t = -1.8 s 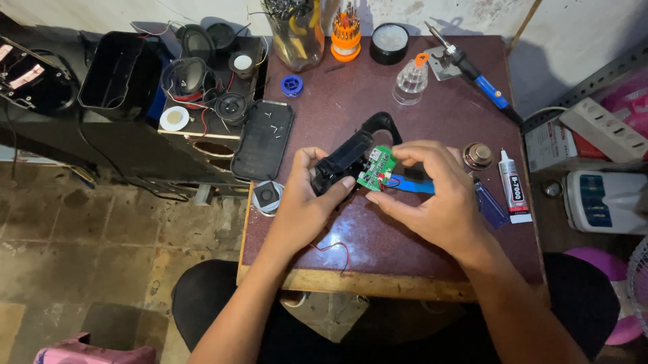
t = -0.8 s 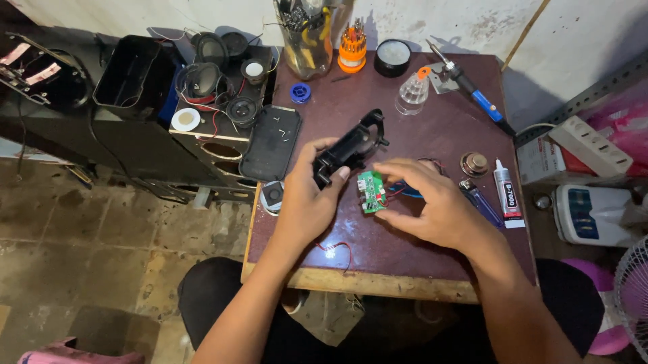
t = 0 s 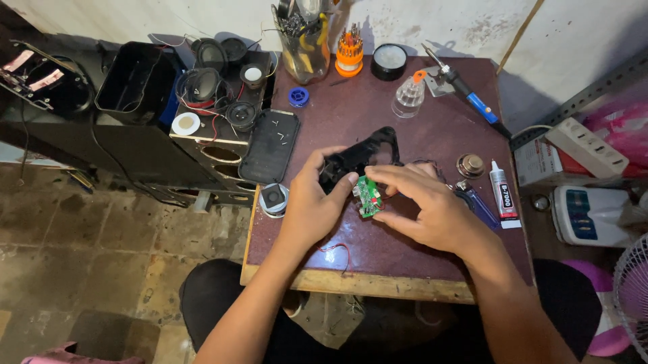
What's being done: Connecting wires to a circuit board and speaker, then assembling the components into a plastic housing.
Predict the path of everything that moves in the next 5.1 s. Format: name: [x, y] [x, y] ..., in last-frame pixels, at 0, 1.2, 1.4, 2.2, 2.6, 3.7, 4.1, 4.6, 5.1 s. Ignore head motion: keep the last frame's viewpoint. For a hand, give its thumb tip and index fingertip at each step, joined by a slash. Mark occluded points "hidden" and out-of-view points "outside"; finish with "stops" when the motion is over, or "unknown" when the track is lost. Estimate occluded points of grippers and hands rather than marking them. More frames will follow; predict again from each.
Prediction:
black plastic housing frame: [357, 160] [366, 161] [366, 161] [376, 167] [379, 171] [374, 164] [373, 156] [397, 167] [399, 168]
green circuit board: [368, 195] [376, 198] [379, 195] [399, 191] [403, 192] [419, 196] [428, 205] stops
left hand: [353, 174]/[345, 146] [359, 177]/[346, 150] [362, 180]/[348, 152] [382, 198]/[356, 166] [382, 200]/[356, 168] [365, 186]/[352, 162] [350, 172]/[339, 152] [371, 175]/[384, 166] [375, 178]/[385, 167]
right hand: [375, 215]/[368, 177] [368, 219]/[390, 199] [380, 212]/[393, 199] [398, 213]/[427, 182] [380, 212]/[426, 175] [407, 220]/[434, 170] [420, 234]/[438, 177] [412, 232]/[432, 175] [415, 229]/[430, 175]

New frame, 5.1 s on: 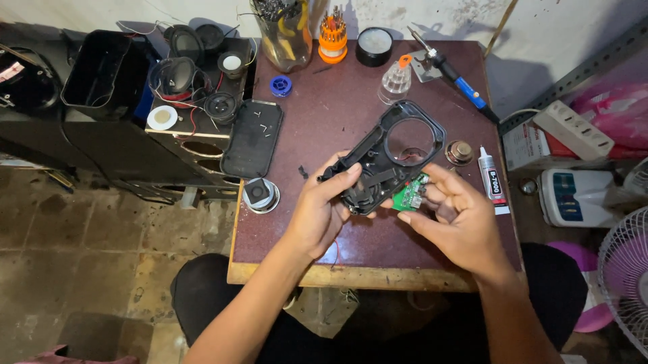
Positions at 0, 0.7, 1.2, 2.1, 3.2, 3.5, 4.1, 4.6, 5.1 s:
black plastic housing frame: [385, 158] [380, 157] [381, 155] [350, 131] [362, 142] [366, 146] [308, 118] [217, 97] [214, 99]
green circuit board: [411, 193] [405, 192] [404, 193] [403, 183] [391, 181] [390, 179] [378, 189] [367, 196] [367, 196]
left hand: [360, 169]/[370, 157] [356, 165]/[370, 153] [353, 166]/[366, 153] [341, 162]/[328, 138] [356, 167]/[347, 140] [359, 171]/[353, 141] [296, 140]/[278, 118] [204, 121]/[185, 103] [202, 119]/[184, 102]
right hand: [403, 220]/[417, 163] [404, 219]/[412, 167] [401, 219]/[409, 168] [395, 208]/[408, 157] [388, 207]/[393, 154] [387, 204]/[391, 151] [370, 216]/[383, 164] [383, 235]/[398, 183] [393, 175]/[401, 172]

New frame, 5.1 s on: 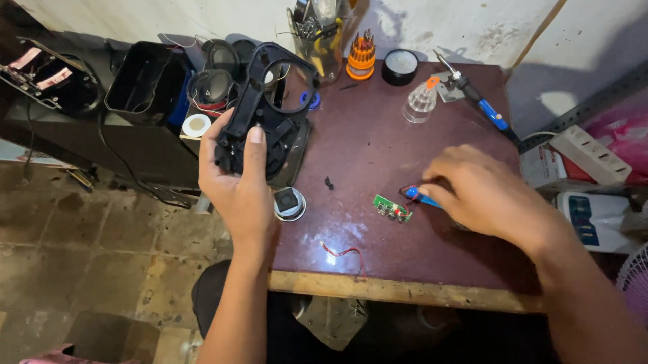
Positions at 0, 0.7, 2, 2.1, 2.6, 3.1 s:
black plastic housing frame: [263, 113] [337, 131] [351, 134] [353, 134] [357, 136] [348, 142]
green circuit board: [392, 209] [392, 209] [378, 174] stops
blue battery with wires: [424, 197] [428, 198] [396, 151] [395, 150] [405, 150] [405, 150]
round black speaker: [493, 212] [493, 212] [493, 212] [493, 212] [503, 210] [476, 201]
left hand: [252, 131]/[236, 114] [327, 136]/[320, 117] [342, 138]/[324, 125] [341, 137]/[324, 124] [336, 130]/[322, 99] [391, 196]/[394, 181]
right hand: [421, 190]/[428, 188] [430, 204]/[436, 195] [399, 159]/[401, 145] [402, 158]/[403, 146] [446, 196]/[451, 171] [450, 197]/[461, 158]

